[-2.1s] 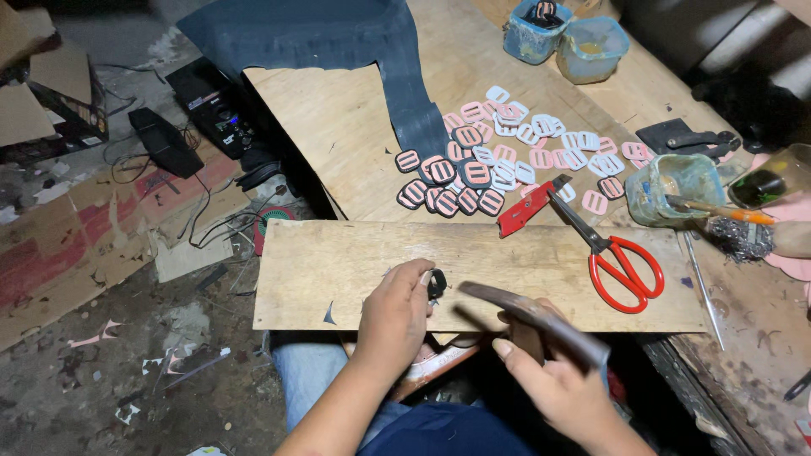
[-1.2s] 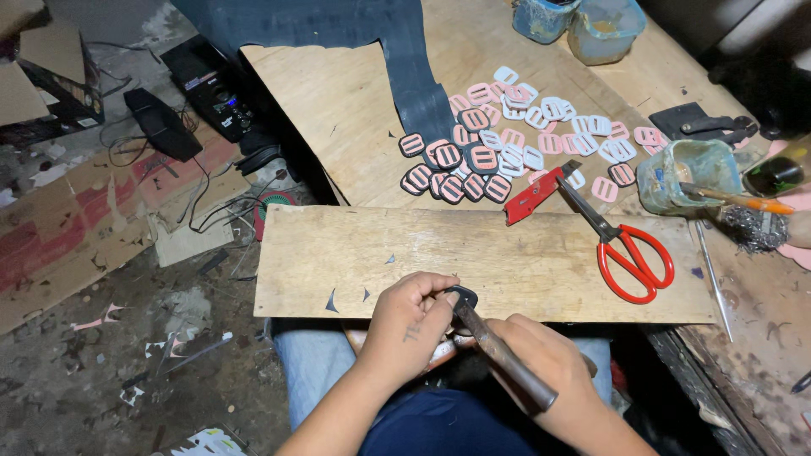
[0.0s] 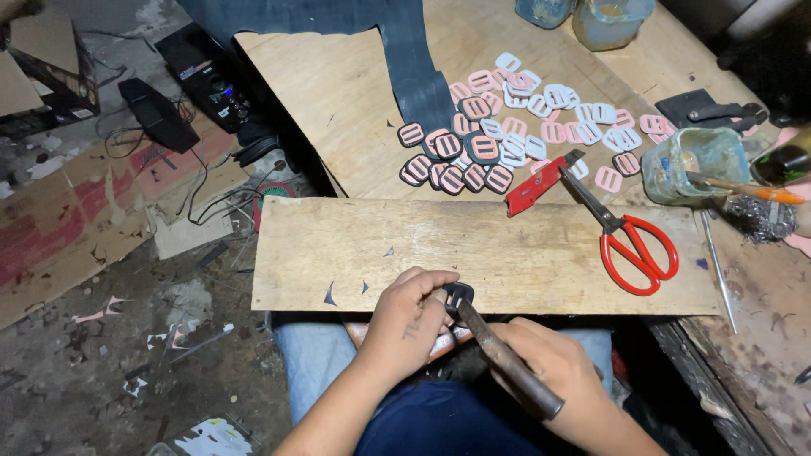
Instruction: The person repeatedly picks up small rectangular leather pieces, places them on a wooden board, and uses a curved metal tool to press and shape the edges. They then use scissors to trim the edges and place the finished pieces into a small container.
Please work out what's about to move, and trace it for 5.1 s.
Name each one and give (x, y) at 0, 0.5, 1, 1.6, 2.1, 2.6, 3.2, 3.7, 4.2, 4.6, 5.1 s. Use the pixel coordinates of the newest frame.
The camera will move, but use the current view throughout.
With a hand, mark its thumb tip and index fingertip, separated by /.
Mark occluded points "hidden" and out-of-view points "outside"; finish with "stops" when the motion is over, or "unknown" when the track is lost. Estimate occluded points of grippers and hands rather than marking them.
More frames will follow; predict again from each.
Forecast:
cobbler's hammer with wooden handle: (509, 358) (517, 350) (507, 358) (508, 351) (533, 300) (495, 294) (492, 288) (486, 282) (472, 270) (546, 309) (545, 334)
black leather-covered pink buckle: (457, 296) (462, 307) (450, 298) (456, 306) (449, 277) (446, 274) (447, 272) (443, 271) (440, 270) (458, 279) (479, 278)
left hand: (444, 299)/(456, 285) (445, 308)/(462, 297) (433, 303)/(452, 285) (450, 313)/(459, 306) (438, 293)/(446, 278) (442, 294)/(441, 274) (441, 296)/(444, 280) (442, 295)/(443, 284) (441, 297)/(441, 288) (443, 294)/(446, 272) (466, 287)/(467, 267)
right hand: (492, 366)/(485, 335) (490, 352)/(481, 331) (481, 364)/(481, 337) (480, 350)/(484, 332) (523, 319)/(536, 285) (486, 306)/(482, 267) (481, 300)/(474, 264) (474, 297)/(469, 264) (460, 288)/(456, 262) (547, 319)/(541, 277) (555, 298)/(521, 297)

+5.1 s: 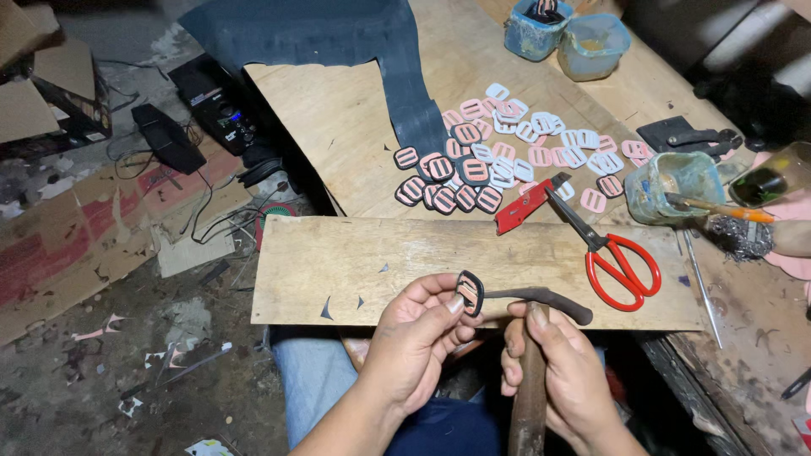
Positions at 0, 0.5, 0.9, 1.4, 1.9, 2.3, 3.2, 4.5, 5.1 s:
cobbler's hammer with wooden handle: (533, 348) (557, 320) (499, 319) (502, 330) (483, 316) (489, 307) (544, 296) stops
black leather-covered pink buckle: (469, 293) (447, 289) (445, 284) (445, 286) (444, 283) (444, 283) (483, 273) (536, 11) (536, 11)
black leather-covered pink buckle: (488, 199) (488, 199) (488, 199) (488, 199) (488, 199) (488, 199) (488, 199) (488, 198) (480, 291)
left hand: (456, 301)/(458, 283) (440, 296)/(438, 277) (433, 294)/(434, 284) (431, 289)/(432, 281) (431, 284)/(428, 285) (429, 286)/(428, 285) (439, 285)/(448, 271) (442, 250)/(434, 244) (474, 289)/(473, 279)
right hand: (542, 312)/(510, 312) (547, 303)/(533, 307) (478, 326)/(478, 304) (483, 339)/(484, 312) (472, 327)/(467, 296) (473, 318)/(468, 291) (490, 275)/(489, 258) (477, 215)/(497, 193) (502, 313)/(490, 294)

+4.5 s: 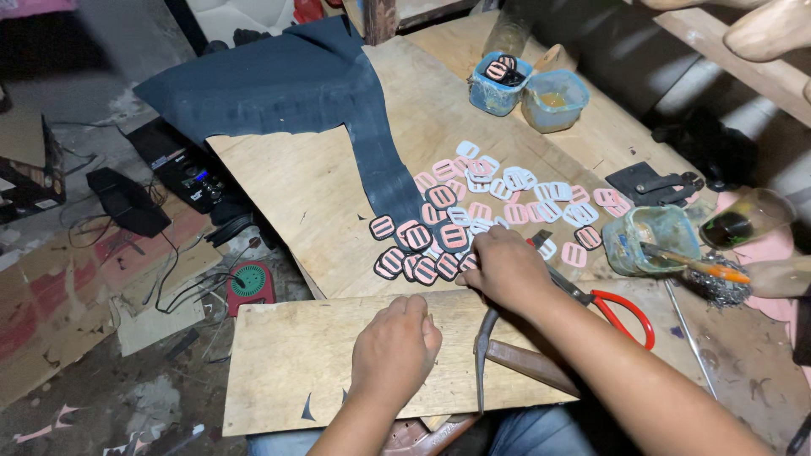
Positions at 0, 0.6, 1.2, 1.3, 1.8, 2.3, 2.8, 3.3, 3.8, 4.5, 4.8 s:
red-handled scissors: (592, 300) (592, 300) (587, 295) (592, 290) (487, 453) outside (483, 453) (470, 454) (467, 452) (477, 455) (479, 451)
black leather-covered pink buckle: (470, 263) (474, 377) (439, 385) (430, 381) (419, 376) (420, 377) (415, 373) (418, 375) (417, 374) (416, 385) (416, 385)
left hand: (429, 324)/(419, 318) (466, 368)/(464, 354) (432, 385)/(427, 357) (420, 378)/(415, 358) (405, 370)/(404, 359) (404, 376)/(403, 358) (402, 375)/(400, 360) (401, 375)/(400, 362) (400, 374)/(401, 363) (404, 373)/(409, 359) (404, 374)/(410, 359)
right hand: (460, 280)/(479, 255) (499, 397)/(485, 378) (598, 325)/(617, 294) (601, 328)/(615, 295) outside outside outside outside outside outside outside

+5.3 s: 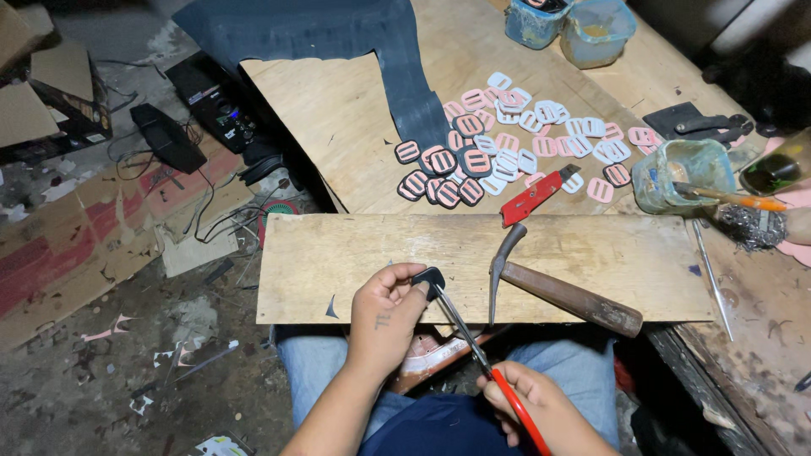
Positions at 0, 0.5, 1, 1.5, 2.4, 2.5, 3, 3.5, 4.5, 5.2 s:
left hand: (424, 290)/(426, 271) (424, 288)/(428, 278) (422, 286)/(429, 279) (426, 288)/(426, 281) (414, 279)/(418, 284) (415, 277)/(420, 284) (419, 275)/(424, 280) (412, 280)/(421, 284) (417, 280)/(426, 289) (425, 278)/(433, 284)
right hand: (488, 390)/(483, 391) (471, 391)/(477, 375) (477, 388)/(477, 378) (476, 388)/(484, 376) (483, 394)/(486, 365) (484, 393)/(488, 369) (489, 402)/(491, 370) (495, 385)/(475, 382) (485, 378)/(474, 384) (492, 380)/(477, 388)

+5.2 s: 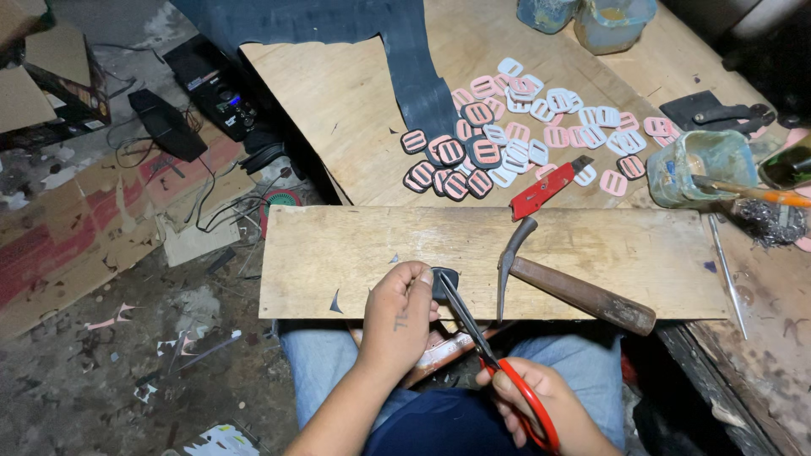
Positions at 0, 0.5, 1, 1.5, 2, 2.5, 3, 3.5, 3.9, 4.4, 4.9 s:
red-handled scissors: (492, 361) (494, 359) (494, 358) (488, 347) (489, 342) (482, 354) (483, 353) (549, 301) (606, 221) stops
black leather-covered pink buckle: (442, 284) (439, 286) (436, 271) (443, 279) (444, 278) (442, 270) (441, 270) (433, 270) (437, 272) (460, 281) (470, 285)
left hand: (431, 273)/(440, 279) (428, 276)/(435, 282) (429, 283)/(430, 261) (436, 282)/(434, 272) (439, 278)/(431, 275) (432, 274)/(426, 274) (431, 274)/(424, 273) (425, 268)/(421, 262) (438, 277)/(434, 263) (464, 278)/(461, 268) (474, 292)/(473, 287)
right hand: (498, 376)/(482, 383) (493, 381)/(500, 391) (487, 384)/(489, 382) (483, 383)/(493, 367) (486, 379)/(499, 351) (481, 373)/(469, 371) (491, 364)/(470, 374) (552, 334)/(577, 317) (605, 243)/(626, 217) (508, 280)/(508, 258) (477, 286)/(474, 267)

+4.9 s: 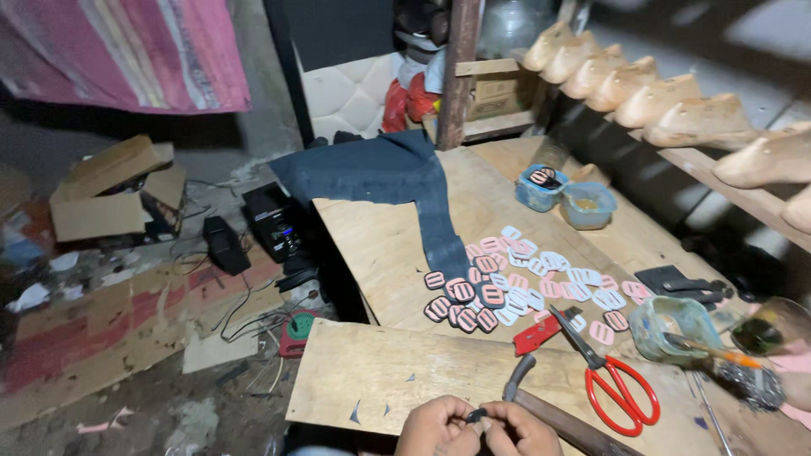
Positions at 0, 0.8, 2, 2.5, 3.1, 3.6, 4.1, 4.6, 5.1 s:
cobbler's hammer with wooden handle: (560, 421) (560, 421) (560, 421) (560, 421) (560, 421) (554, 422) (485, 400) (470, 407) (495, 419)
black leather-covered pink buckle: (476, 415) (486, 431) (493, 422) (481, 427) (481, 435) (452, 386) stops
left hand: (481, 423)/(479, 418) (482, 432)/(483, 409) (483, 428)/(492, 418) (482, 437)/(484, 412) (478, 437)/(482, 420) (448, 404)/(451, 388) (449, 402)/(438, 362) (444, 403)/(436, 357) (448, 405)/(443, 368)
right hand: (483, 418)/(481, 399) (495, 439)/(484, 411) (514, 431)/(510, 415) (497, 448)/(499, 431) (500, 453)/(496, 439) (539, 430)/(552, 403) (498, 426)/(493, 404) (477, 428)/(474, 418) (507, 441)/(500, 410)

